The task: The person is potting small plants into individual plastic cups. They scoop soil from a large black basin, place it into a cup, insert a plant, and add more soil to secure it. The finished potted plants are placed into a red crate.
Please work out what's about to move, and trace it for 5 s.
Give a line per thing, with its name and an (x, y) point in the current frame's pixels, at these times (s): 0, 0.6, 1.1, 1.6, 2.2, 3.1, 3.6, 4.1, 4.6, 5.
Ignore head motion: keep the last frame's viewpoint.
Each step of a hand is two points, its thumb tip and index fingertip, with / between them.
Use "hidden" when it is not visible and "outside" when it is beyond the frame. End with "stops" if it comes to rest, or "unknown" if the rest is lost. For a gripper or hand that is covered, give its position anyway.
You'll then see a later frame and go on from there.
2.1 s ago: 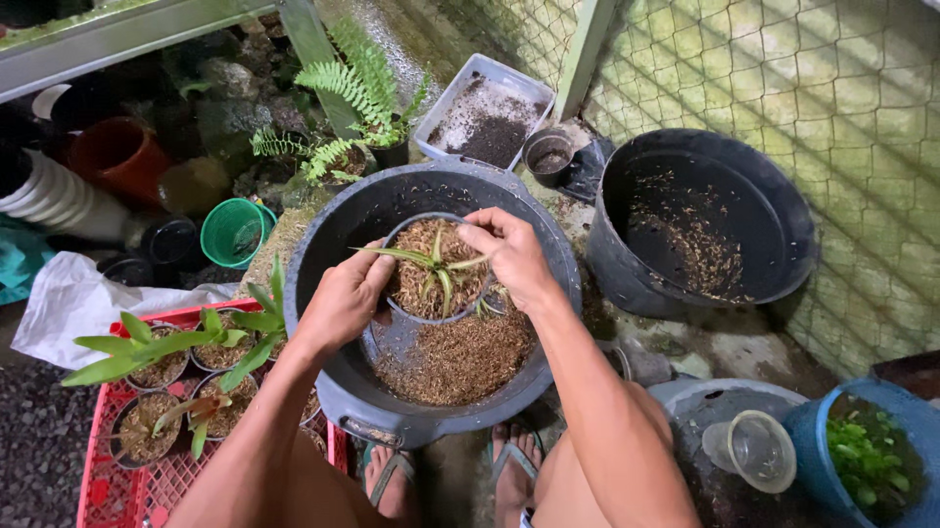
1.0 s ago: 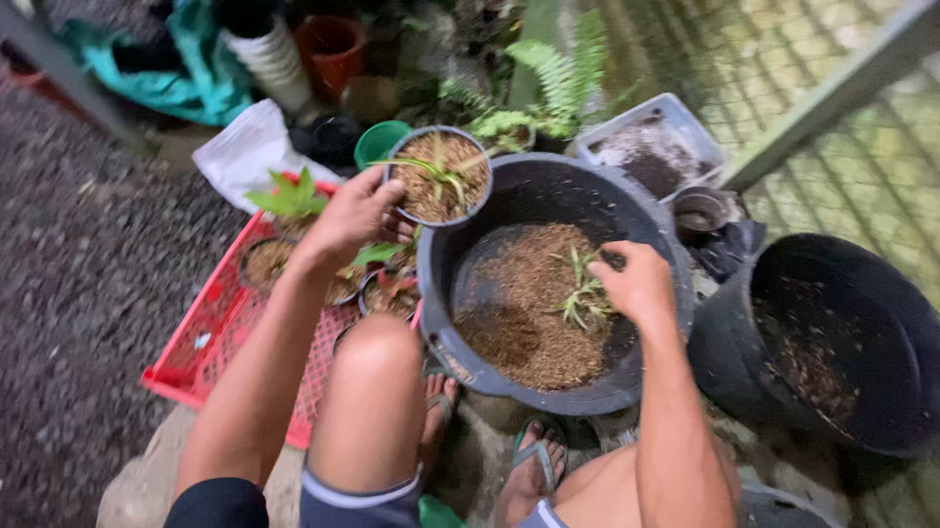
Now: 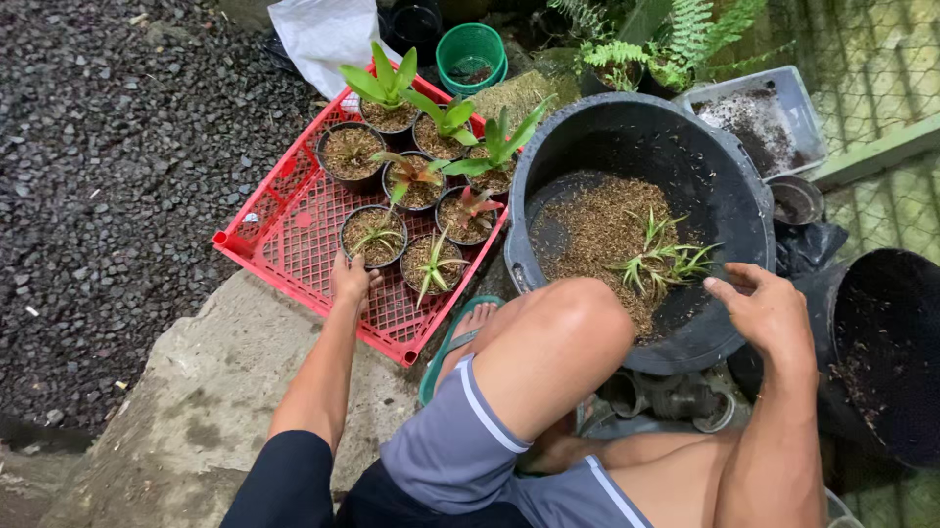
small black plastic cup: (792, 202) (792, 202) (792, 202) (792, 202) (792, 202) (839, 201) (630, 213) (579, 210) (566, 237) (567, 239)
left hand: (359, 254)/(357, 246) (360, 258)/(347, 262) (582, 259)/(587, 249) (589, 322)/(583, 318) (561, 305)/(556, 297) (565, 316)/(563, 314) (613, 189)/(604, 191) (575, 194)/(564, 189) (556, 222)/(545, 217) (559, 222)/(547, 220)
right hand: (709, 285)/(733, 269) (721, 291)/(740, 277) (779, 291)/(789, 273) (827, 327)/(841, 322) (783, 269)/(786, 265) (834, 209)/(837, 209) (673, 238)/(668, 231) (601, 314)/(636, 314) (572, 323)/(580, 302) (608, 242)/(609, 235)

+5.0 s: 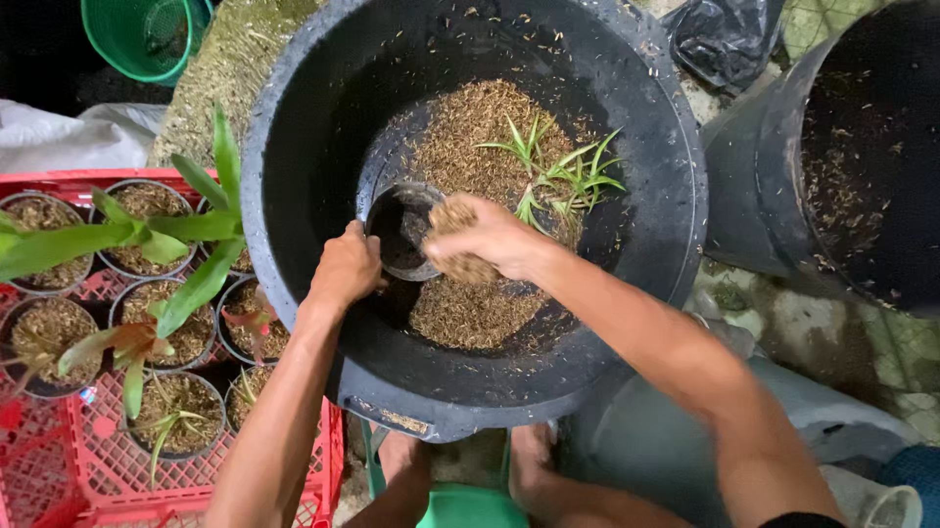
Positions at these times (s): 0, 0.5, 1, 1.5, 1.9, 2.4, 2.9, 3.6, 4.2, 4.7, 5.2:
small black plastic cup: (407, 230) (385, 206) (396, 218) (415, 248) (415, 249) (412, 252) (416, 249) stops
small spiky green seedling: (529, 207) (529, 207) (529, 207) (529, 207) (529, 207) (529, 207) (529, 207) (529, 207) (526, 201) (463, 244) (414, 241)
left hand: (374, 235)/(362, 235) (351, 219)/(339, 228) (359, 229)/(346, 227) (373, 251)/(366, 245) (377, 253)/(368, 246) (373, 262)/(357, 234) (380, 282)/(367, 237) (378, 279)/(365, 238) (380, 234)/(357, 233) (399, 225)/(396, 214) (412, 242)/(400, 242)
right hand: (436, 251)/(438, 224) (468, 238)/(461, 240) (450, 340)/(437, 327) (489, 294)/(470, 287) (440, 237)/(432, 219) (465, 224)/(462, 200) (503, 314)/(497, 304) (450, 213)/(448, 195) (519, 230)/(530, 224) (487, 239)/(486, 243) (432, 236)/(444, 249)

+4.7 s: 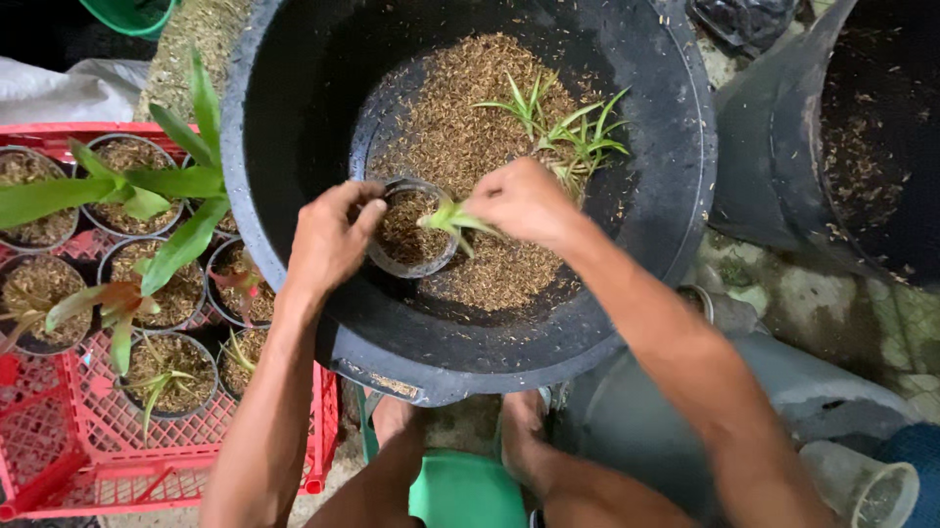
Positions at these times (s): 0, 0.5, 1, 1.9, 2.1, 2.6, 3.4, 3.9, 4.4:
small black plastic cup: (411, 227) (405, 228) (402, 224) (407, 228) (408, 223) (410, 222) (415, 209) (410, 216) (411, 222)
small spiky green seedling: (449, 219) (401, 216) (390, 208) (399, 214) (403, 211) (407, 216) (414, 220) stops
left hand: (379, 198)/(377, 187) (395, 217)/(383, 217) (396, 222)/(384, 217) (368, 187)/(371, 167) (367, 188)/(370, 172) (374, 192)/(380, 177) (389, 203)/(390, 188) stops
right hand: (473, 213)/(473, 217) (418, 211)/(430, 225) (410, 211)/(420, 213) (494, 290)/(479, 285) (454, 280)/(441, 271) (458, 258)/(436, 239) (483, 294)/(474, 256) (442, 214)/(419, 194) (441, 203)/(421, 199)

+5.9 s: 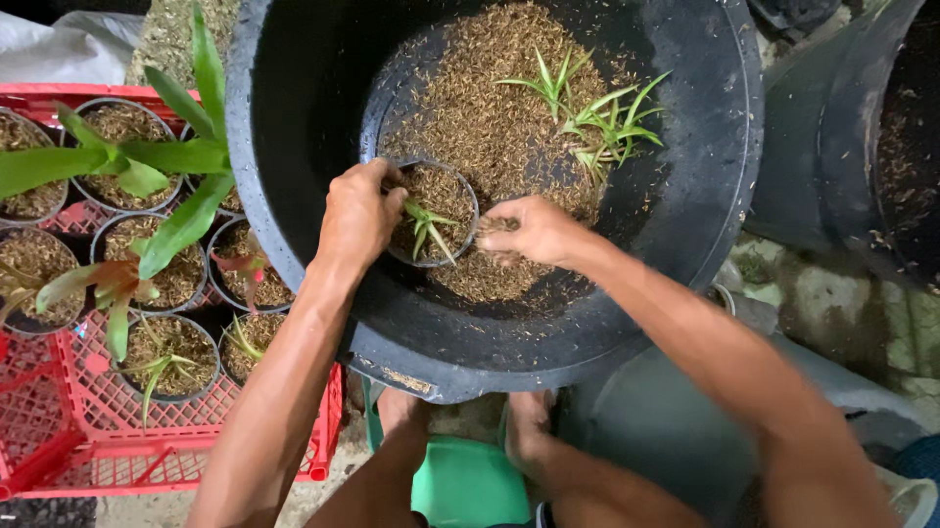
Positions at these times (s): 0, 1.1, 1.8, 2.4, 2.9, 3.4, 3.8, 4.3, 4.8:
small black plastic cup: (429, 214) (423, 215) (426, 216) (426, 212) (427, 209) (417, 211) (422, 195) (434, 195) (429, 194)
small spiky green seedling: (425, 221) (422, 222) (426, 226) (423, 225) (426, 223) (417, 223) (428, 205) (447, 206) hidden
left hand: (402, 193)/(396, 176) (400, 196)/(394, 179) (406, 197)/(402, 180) (407, 194)/(403, 174) (409, 192)/(406, 170) (425, 157)/(437, 136) (385, 174)/(377, 156) (424, 215)/(443, 152) (451, 214)/(468, 151)
right hand: (485, 246)/(481, 240) (476, 243)/(468, 226) (470, 270)/(442, 234) (476, 221)/(438, 177) (480, 176)/(470, 135) (501, 196)/(460, 163) (508, 229)/(499, 222) (511, 220)/(505, 235) (493, 257)/(487, 264)

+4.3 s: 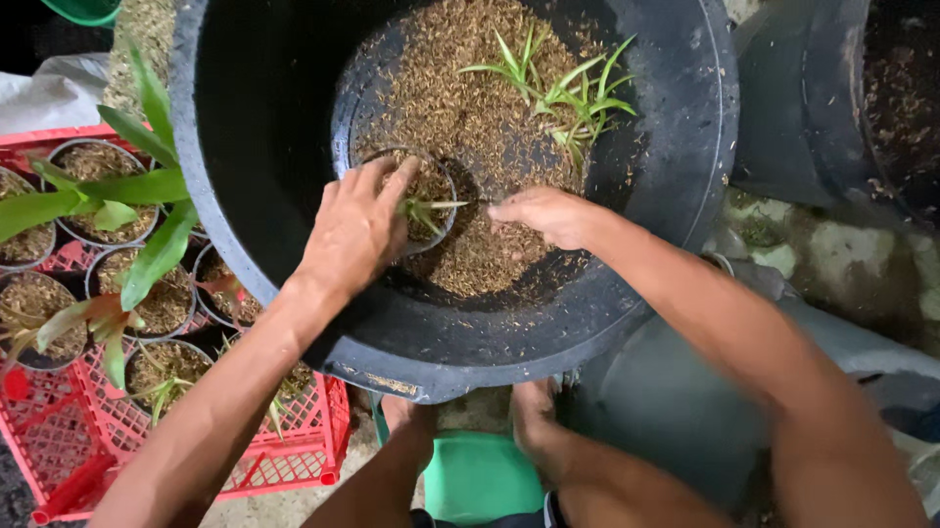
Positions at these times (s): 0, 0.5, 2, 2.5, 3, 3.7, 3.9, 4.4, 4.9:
small black plastic cup: (405, 201) (405, 200) (408, 196) (429, 208) (390, 214) (370, 150) (419, 178) (492, 212) (513, 262)
small spiky green seedling: (420, 210) hidden (411, 201) (434, 196) (381, 152) (355, 72) (414, 102) (504, 182) (525, 240)
left hand: (401, 221)/(407, 157) (430, 217)/(435, 153) (348, 169)/(348, 152) (367, 198)/(376, 175) (252, 243)/(283, 236) (205, 163)/(272, 167) (239, 199)/(316, 203) (312, 232)/(333, 162) (388, 192)/(430, 152)
right hand: (497, 214)/(495, 230) (482, 253)/(478, 261) (466, 200)/(469, 197) (490, 160)/(476, 164) (592, 138)/(564, 119) (598, 140)/(544, 128) (695, 119)/(590, 23) (690, 180)/(588, 169) (687, 171)/(582, 174)

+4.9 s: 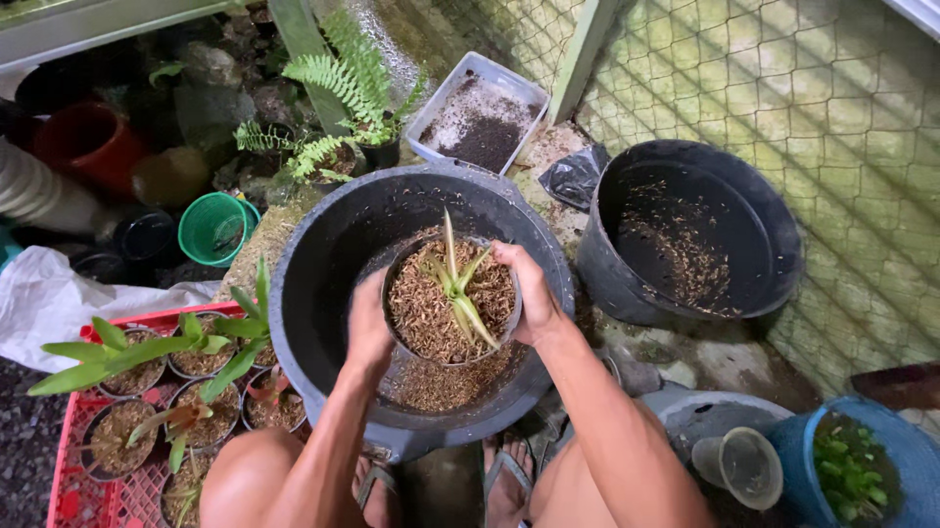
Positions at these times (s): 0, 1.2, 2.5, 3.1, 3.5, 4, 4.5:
small black plastic cup: (451, 301) (432, 282) (421, 328) (418, 291) (420, 264) stops
small spiky green seedling: (455, 290) (436, 271) (424, 314) (420, 273) (425, 250) (426, 245) (429, 252)
left hand: (398, 271)/(418, 262) (368, 274)/(410, 273) (374, 286)/(408, 289) (365, 272)/(411, 276) (379, 274)/(387, 265) (385, 278)/(376, 265) (389, 283)/(380, 262)
right hand: (501, 251)/(472, 259) (482, 296)/(462, 255) (464, 339)/(445, 284) (448, 327)/(431, 296) (417, 331)/(409, 295) (429, 319)/(416, 277) (429, 298)/(435, 255)

